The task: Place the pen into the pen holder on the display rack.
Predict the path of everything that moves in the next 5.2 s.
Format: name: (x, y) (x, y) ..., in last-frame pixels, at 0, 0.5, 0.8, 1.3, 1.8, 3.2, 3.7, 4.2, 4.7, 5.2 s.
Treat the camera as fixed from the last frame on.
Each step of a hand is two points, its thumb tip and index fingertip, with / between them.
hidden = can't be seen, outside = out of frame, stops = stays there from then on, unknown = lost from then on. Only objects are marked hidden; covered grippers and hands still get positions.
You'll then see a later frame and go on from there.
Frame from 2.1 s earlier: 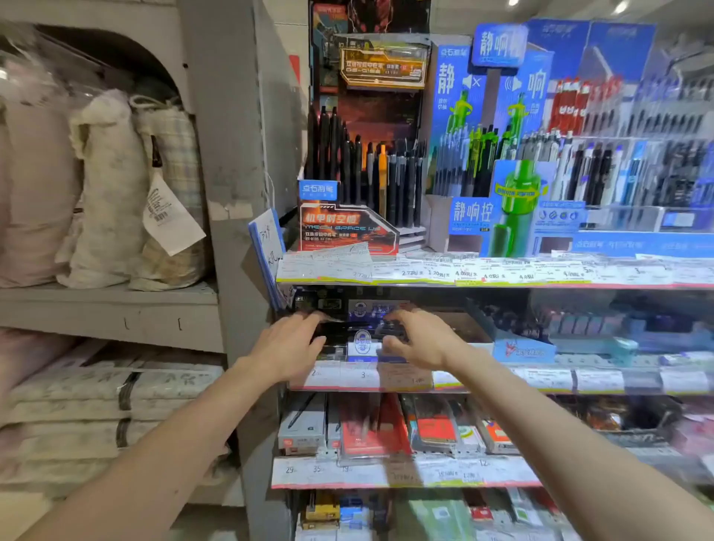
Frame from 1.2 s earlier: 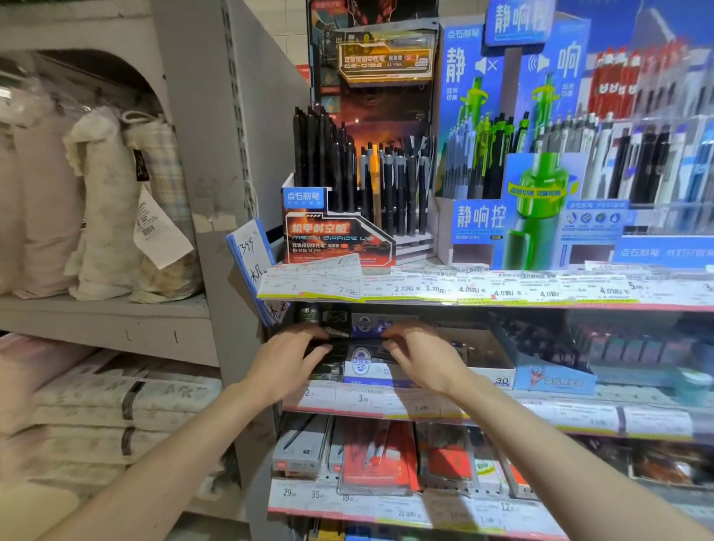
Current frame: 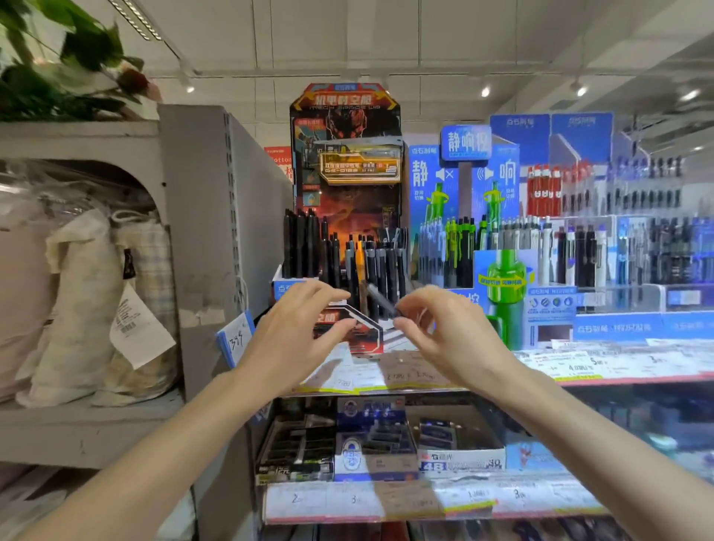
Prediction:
black pen with grey clip: (387, 306) (379, 270) (374, 277) (371, 278) (381, 279) hidden hidden hidden hidden hidden
black pen with grey clip: hidden hidden hidden hidden hidden (335, 431) (345, 441) (354, 431) (367, 344) (398, 275)
left hand: (352, 319)/(349, 294) (359, 323)/(358, 301) (358, 322)/(357, 299) (359, 323)/(357, 300) (350, 320)/(351, 298) (301, 441)/(313, 422) (317, 443)/(318, 430) (317, 436)/(320, 426) (346, 328)/(338, 299) (350, 321)/(351, 292)
right hand: (394, 320)/(396, 314) (374, 262)/(377, 259) (374, 276)/(377, 274) (371, 286)/(376, 286) (384, 295)/(390, 292) (360, 432)/(351, 425) (377, 437)/(374, 428) (397, 437)/(395, 428) (374, 358)/(373, 344) (392, 288)/(404, 237)

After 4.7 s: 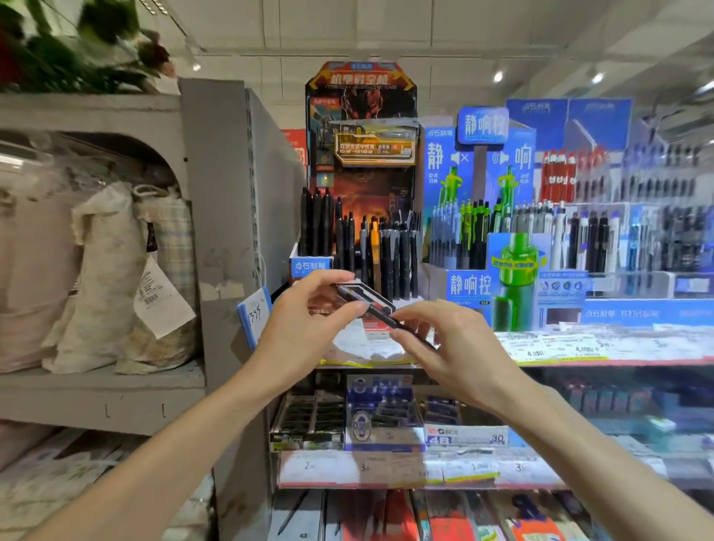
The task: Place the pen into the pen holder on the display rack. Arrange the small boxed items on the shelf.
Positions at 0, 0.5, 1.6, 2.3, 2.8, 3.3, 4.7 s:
black pen with grey clip: (385, 318) (414, 254) (405, 249) (407, 255) hidden hidden hidden
left hand: (365, 302)/(357, 274) (365, 298)/(367, 271) (357, 307)/(363, 274) (359, 321)/(361, 292) (352, 444)/(349, 417) (333, 459)/(333, 435) (301, 433)/(306, 420)
right hand: (391, 332)/(390, 319) (407, 267)/(421, 217) (403, 270)/(406, 267) (401, 290)/(408, 273) (460, 437)/(457, 425) (449, 458)/(448, 450) (384, 412)/(388, 414)

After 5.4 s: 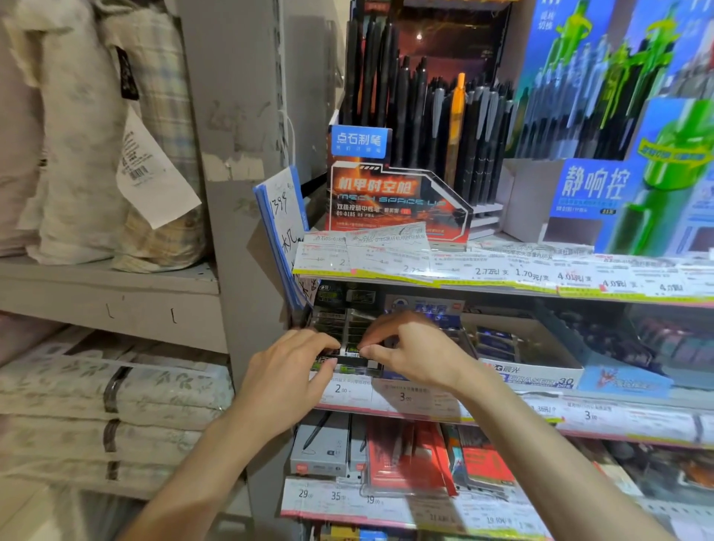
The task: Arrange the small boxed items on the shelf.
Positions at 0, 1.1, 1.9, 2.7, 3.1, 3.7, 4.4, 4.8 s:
small black boxed eraser: hidden (434, 338) (359, 340) hidden hidden hidden hidden hidden
small black boxed eraser: hidden hidden hidden hidden (446, 339) (359, 331) (364, 330) hidden
left hand: (335, 353)/(342, 337) (340, 357)/(347, 342) (338, 357)/(345, 343) (354, 356)/(348, 341) (349, 355)/(349, 337) (348, 352)/(349, 340) stops
right hand: (361, 347)/(359, 350) (441, 348)/(433, 346) (368, 340)/(359, 343) (453, 343)/(448, 349) (445, 342)/(438, 337) (370, 325)/(361, 326) (421, 304)/(402, 309) (448, 334)/(437, 333)

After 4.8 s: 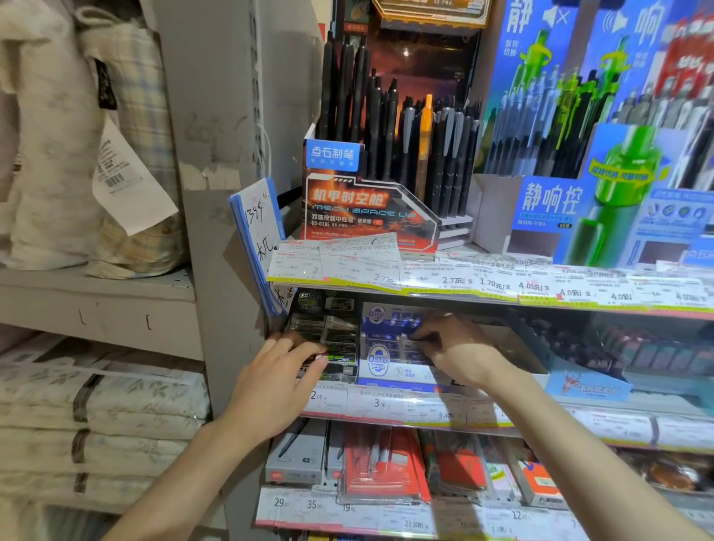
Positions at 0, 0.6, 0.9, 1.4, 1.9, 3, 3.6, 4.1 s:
small black boxed eraser: (424, 339) (342, 328) (336, 328) (340, 333) hidden hidden hidden hidden
small blue boxed eraser: hidden hidden hidden hidden (468, 352) (412, 359) (417, 360) (417, 360)
left hand: (321, 356)/(324, 346) (321, 354)/(325, 345) (322, 355)/(324, 345) (321, 359)/(323, 342) (349, 365)/(344, 353) (358, 363)/(350, 356) stops
right hand: (422, 341)/(412, 340) (357, 325)/(345, 325) (344, 328)/(334, 330) (365, 333)/(361, 318) (484, 361)/(478, 358) (424, 353)/(417, 353) (469, 342)/(455, 332) (477, 359)/(463, 355)

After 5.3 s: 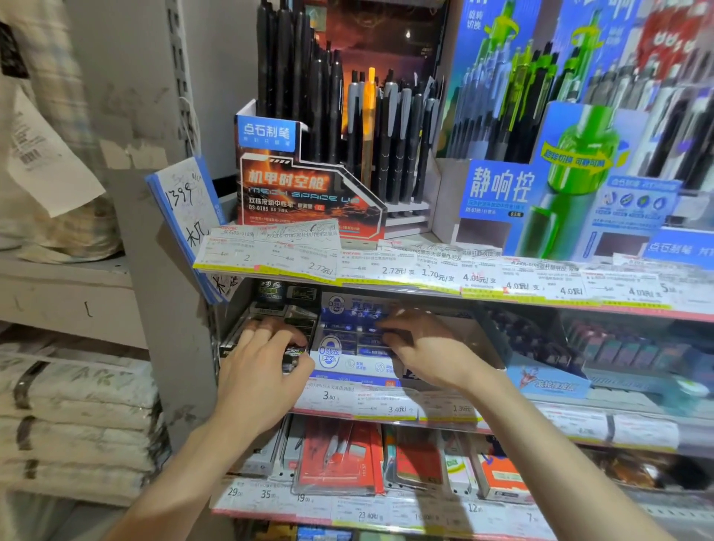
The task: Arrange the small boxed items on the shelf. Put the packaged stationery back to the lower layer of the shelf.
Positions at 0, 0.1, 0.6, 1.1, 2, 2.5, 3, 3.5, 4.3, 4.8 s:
small blue boxed eraser: hidden hidden (435, 328) (375, 330) (369, 337) (370, 341) (368, 345) hidden hidden hidden
clear ruler set pack with red label: (416, 456) (416, 456) (416, 456) (416, 456) (416, 456) (416, 456) (416, 456) (416, 456) (420, 453) (445, 465)
left hand: (303, 356)/(298, 348) (303, 356)/(298, 349) (303, 356)/(298, 349) (303, 356)/(297, 349) (301, 357)/(298, 348) (302, 356)/(298, 349) (284, 376)/(293, 360) (360, 508)/(363, 495) (406, 458)/(402, 451) (428, 477)/(413, 452)
right hand: (388, 332)/(374, 329) (409, 323)/(393, 316) (443, 332)/(428, 330) (386, 328)/(375, 327) (363, 341)/(357, 342) (363, 343)/(358, 344) (399, 378)/(399, 361) (493, 533)/(487, 517) (436, 468)/(437, 465) (476, 501)/(472, 472)

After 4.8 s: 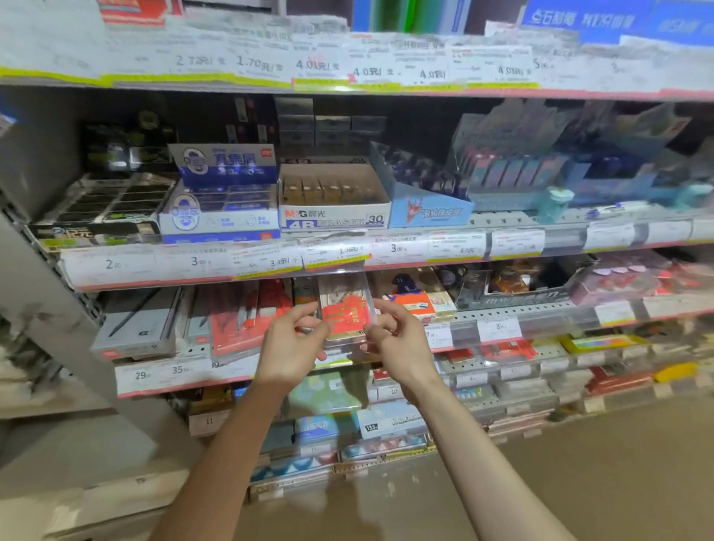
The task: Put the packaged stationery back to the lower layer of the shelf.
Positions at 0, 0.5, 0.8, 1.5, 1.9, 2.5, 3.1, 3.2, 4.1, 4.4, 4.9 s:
clear ruler set pack with red label: (345, 307) (461, 348) (502, 401) (450, 404) (464, 357) (457, 351) stops
red compass set in plastic pouch: (249, 316) (249, 316) (249, 316) (249, 316) (249, 316) (249, 316) (249, 316) (249, 316) (239, 319) (238, 319) (282, 331)
left hand: (330, 320)/(317, 304) (463, 379)/(456, 373) (511, 431)/(494, 421) (450, 420)/(436, 404) (461, 374)/(459, 366) (460, 366)/(450, 358) (458, 395)/(457, 383) (445, 387)/(441, 374) (200, 355)/(188, 351) (201, 356)/(192, 349) (257, 351)/(248, 346)
right hand: (372, 329)/(370, 307) (498, 385)/(495, 364) (545, 435)/(539, 417) (480, 435)/(475, 420) (484, 370)/(485, 362) (477, 363)/(477, 364) (516, 394)/(510, 387) (511, 390)/(503, 383) (271, 322)/(280, 331) (252, 338)/(264, 332) (323, 344)/(314, 330)

